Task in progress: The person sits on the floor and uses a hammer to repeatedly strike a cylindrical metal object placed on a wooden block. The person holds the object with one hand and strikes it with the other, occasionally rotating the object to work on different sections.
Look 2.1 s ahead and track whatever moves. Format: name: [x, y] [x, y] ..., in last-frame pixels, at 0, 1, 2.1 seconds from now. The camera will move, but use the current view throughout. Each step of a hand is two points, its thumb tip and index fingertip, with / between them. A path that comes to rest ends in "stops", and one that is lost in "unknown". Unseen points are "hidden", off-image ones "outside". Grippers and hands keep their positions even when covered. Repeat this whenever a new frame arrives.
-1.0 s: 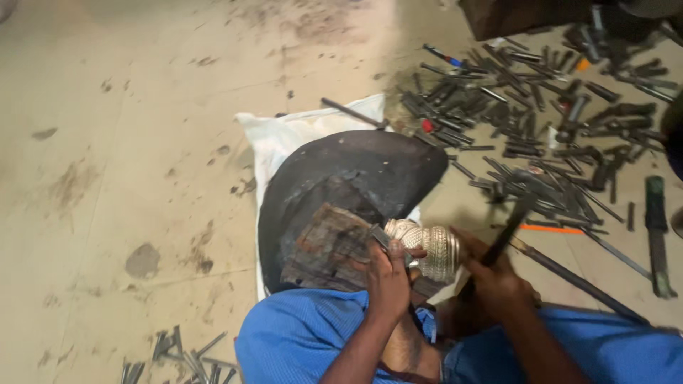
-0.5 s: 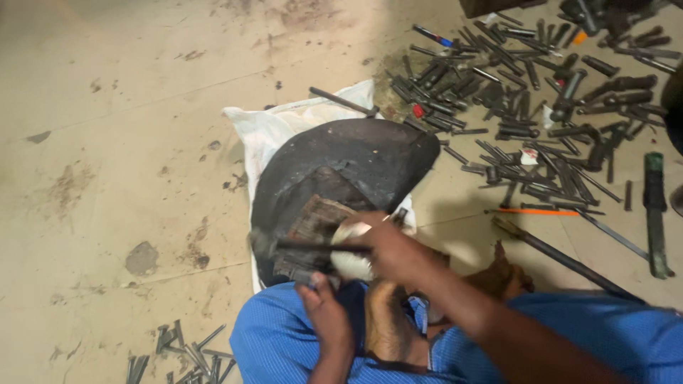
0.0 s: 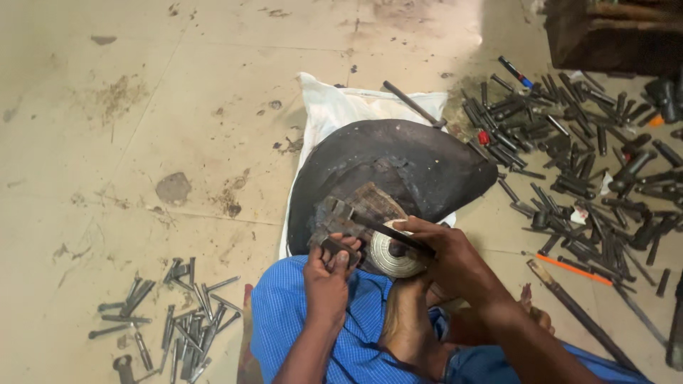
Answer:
hammer: [376, 226] [466, 176] [504, 168]
embossed silver cylindrical vessel: [397, 250] [402, 243] [413, 243]
steel punch: [339, 251] [371, 221] [399, 211]
left hand: [343, 252]/[338, 236] [386, 226]/[379, 215] [403, 220]/[403, 206]
right hand: [407, 255]/[394, 237] [536, 247]/[524, 203] [538, 269]/[526, 240]

